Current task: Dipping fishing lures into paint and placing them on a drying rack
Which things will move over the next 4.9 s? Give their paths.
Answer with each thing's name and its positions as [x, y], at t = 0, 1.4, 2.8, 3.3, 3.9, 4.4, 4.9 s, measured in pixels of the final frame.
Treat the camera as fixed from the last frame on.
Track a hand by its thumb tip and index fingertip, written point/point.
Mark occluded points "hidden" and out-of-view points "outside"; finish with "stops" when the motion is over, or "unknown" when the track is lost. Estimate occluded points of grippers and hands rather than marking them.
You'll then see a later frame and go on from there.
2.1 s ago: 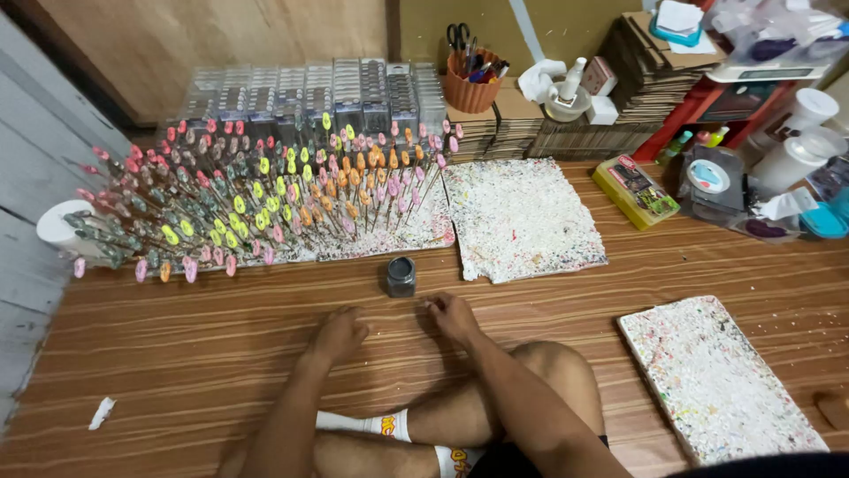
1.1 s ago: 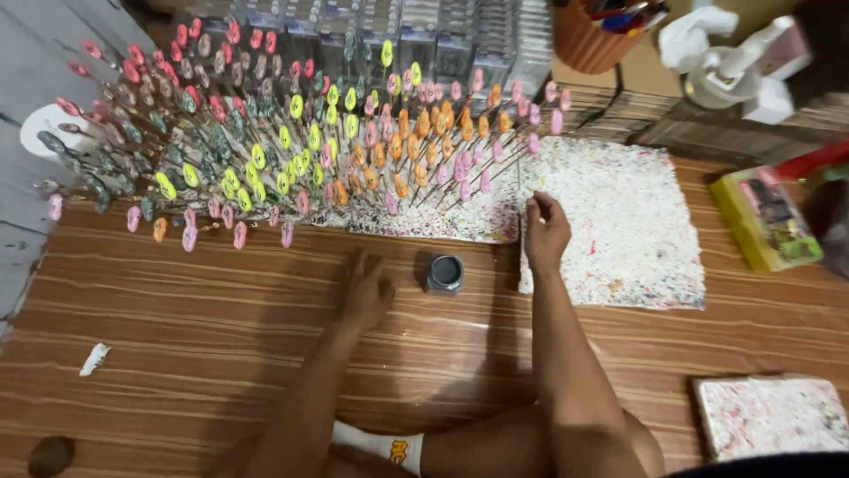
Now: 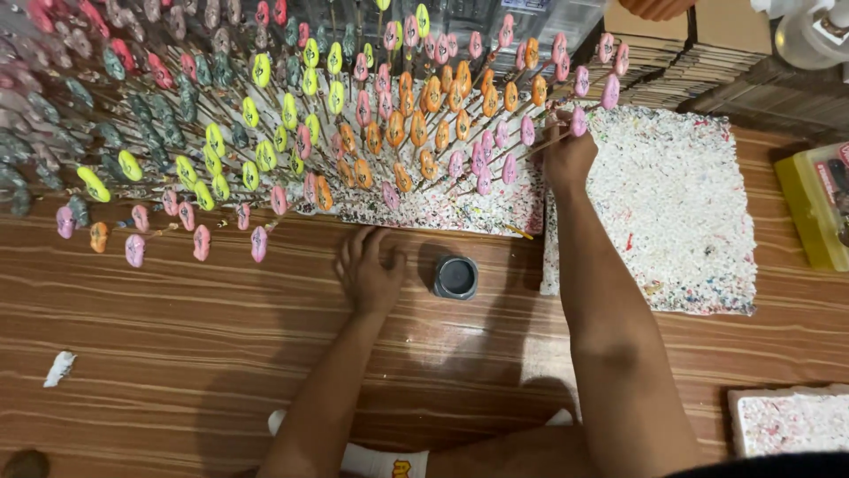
light pink lure on a stick: [606, 48] [630, 271] [404, 439] [366, 388] [269, 253] [260, 240] [265, 244]
left hand: [398, 254]/[390, 229] [390, 291]/[385, 270] [409, 408]/[414, 390] [384, 377]/[386, 361] [298, 259]/[299, 244] [292, 241]/[294, 230] [299, 242]/[300, 235]
right hand: [546, 121]/[550, 118] [527, 273]/[518, 270] [411, 408]/[415, 413] [392, 374]/[392, 373] [343, 334]/[349, 295] [344, 341]/[351, 301] [347, 341]/[353, 304]

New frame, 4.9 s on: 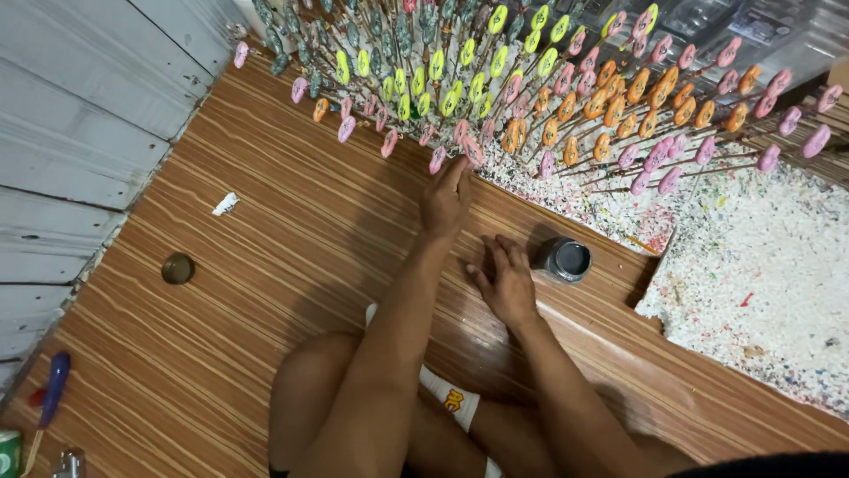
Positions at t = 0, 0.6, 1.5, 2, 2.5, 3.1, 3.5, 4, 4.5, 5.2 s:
light pink lure on a stick: [474, 150] [468, 150] [481, 142] [479, 141] [478, 143] [487, 126] stops
left hand: [467, 168]/[472, 162] [467, 170]/[468, 160] [473, 165]/[474, 158] [471, 167]/[471, 158] [475, 173]/[470, 159] [476, 208]/[463, 180] [475, 246]/[461, 220] [485, 307]/[477, 281] [488, 326]/[479, 294] [511, 325]/[502, 279]
right hand: [469, 270]/[485, 241] [468, 269]/[485, 241] [467, 271]/[484, 244] [468, 271]/[484, 244] [468, 271]/[485, 244] [470, 281]/[485, 251] [474, 302]/[485, 267] [510, 321]/[523, 293] [527, 315]/[538, 299] [543, 319]/[552, 306]

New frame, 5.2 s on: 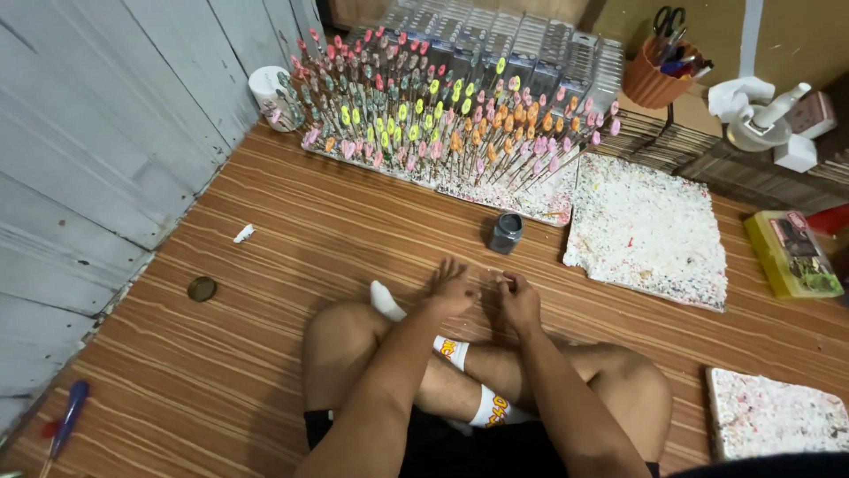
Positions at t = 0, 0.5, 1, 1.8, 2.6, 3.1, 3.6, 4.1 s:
lilac-pink lure on a stick: [596, 137] [596, 137] [596, 137] [596, 137] [622, 132] [634, 132] [634, 176] [549, 258]
thin paint-tipped wooden stick: [494, 272] [504, 276] [582, 225] [594, 153] [601, 146] [597, 143] [606, 163] [519, 260]
left hand: [478, 294]/[465, 266] [495, 300]/[499, 287] [475, 260]/[473, 245] [479, 231]/[472, 223] [484, 231]/[480, 220] [481, 231]/[478, 222] [486, 230]/[485, 221] [512, 285]/[517, 269]
right hand: [500, 283]/[504, 275] [512, 277]/[517, 268] [574, 239]/[578, 233] [576, 170]/[583, 161] [589, 160]/[583, 157] [596, 159]/[592, 156] [596, 199]/[594, 194] [528, 265]/[523, 260]

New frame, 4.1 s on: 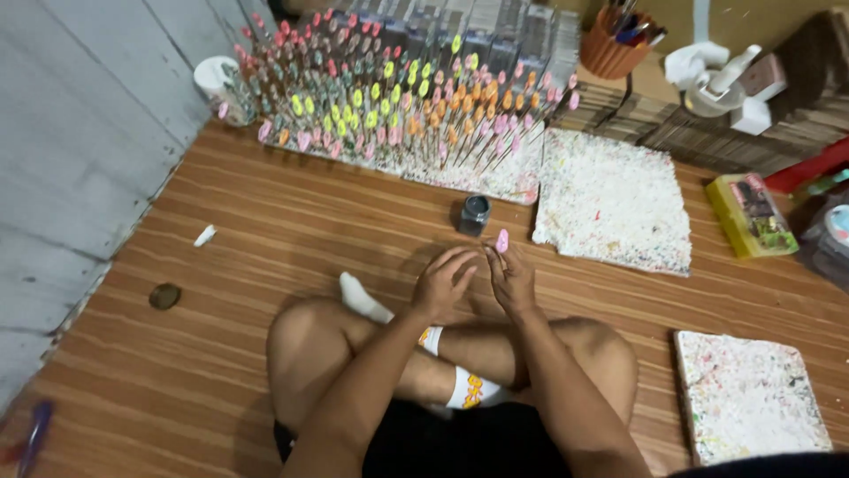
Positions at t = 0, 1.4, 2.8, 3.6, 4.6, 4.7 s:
lilac-pink lure on a stick: [503, 240] [485, 253] [491, 193] [390, 186] [197, 125] [201, 121]
thin paint-tipped wooden stick: [478, 246] [465, 261] hidden hidden hidden hidden
left hand: [474, 271]/[478, 255] [459, 270]/[467, 262] [488, 281]/[486, 273] [381, 234]/[380, 230] [241, 151]/[237, 148] [241, 142]/[239, 140]
right hand: [487, 249]/[482, 245] [469, 265]/[464, 259] [495, 247]/[486, 239] [418, 259]/[416, 240] [316, 226]/[325, 193] [317, 226]/[321, 191]

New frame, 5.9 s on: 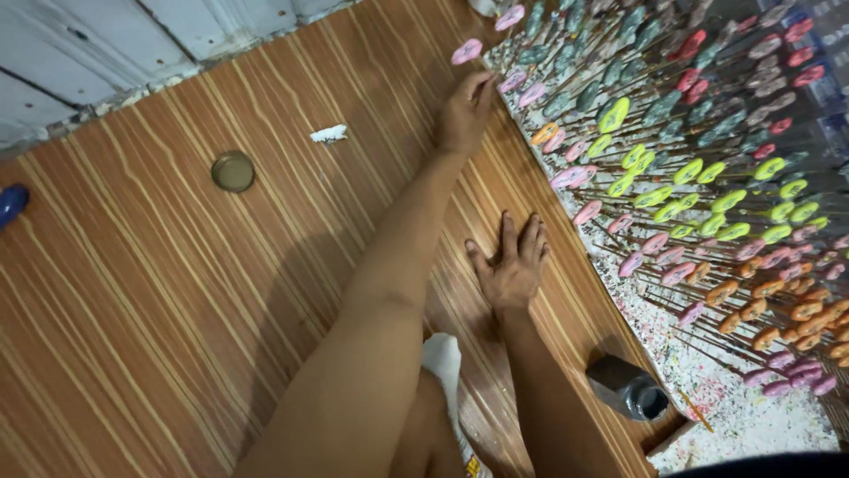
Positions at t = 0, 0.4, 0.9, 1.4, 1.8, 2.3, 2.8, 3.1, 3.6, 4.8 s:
lilac-pink lure on a stick: [466, 52] [477, 54] [489, 64] [495, 48] [491, 55] [493, 50] [496, 52] [501, 53] [496, 58] [466, 68]
left hand: [493, 87]/[492, 75] [492, 84]/[492, 75] [493, 90]/[494, 76] [492, 90]/[496, 72] [493, 91]/[494, 73] [492, 91]/[495, 73] [495, 92]/[498, 74] [497, 90]/[499, 75] [497, 90]/[497, 70] [476, 246]/[480, 219]
right hand: [467, 246]/[508, 214] [467, 245]/[508, 214] [467, 246]/[508, 214] [465, 246]/[506, 213] [466, 245]/[507, 212] [466, 246]/[507, 213] [467, 245]/[508, 213] [467, 245]/[508, 213] [468, 245]/[508, 213] [462, 304]/[490, 272]

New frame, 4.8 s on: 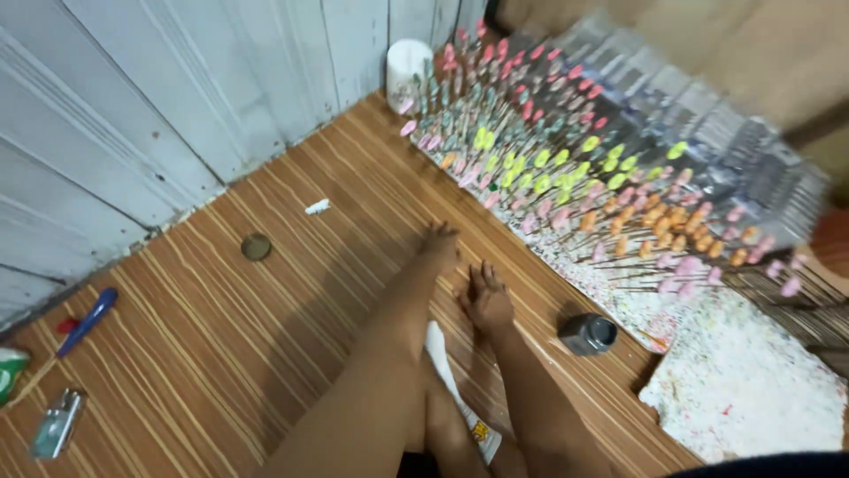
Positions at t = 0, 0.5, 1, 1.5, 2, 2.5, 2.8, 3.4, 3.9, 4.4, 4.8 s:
thin paint-tipped wooden stick: hidden hidden hidden hidden hidden hidden hidden [556, 349] [684, 347] [703, 286] [721, 278]
left hand: [459, 253]/[457, 234] [493, 345]/[496, 328] [521, 363]/[532, 357] [515, 372]/[516, 372] [511, 355]/[517, 343] [513, 347]/[521, 335] [514, 349]/[523, 335] [542, 349]/[545, 334] [614, 340]/[623, 324] [613, 308]/[617, 298] [615, 305]/[619, 296]
right hand: [459, 293]/[472, 265] [480, 364]/[489, 332] [545, 383]/[547, 367] [562, 376]/[565, 364] [517, 377]/[532, 346] [485, 398]/[484, 382] [488, 406]/[486, 404] [565, 364]/[562, 354] [668, 364]/[675, 359] [693, 300]/[705, 297] [711, 290]/[714, 283]

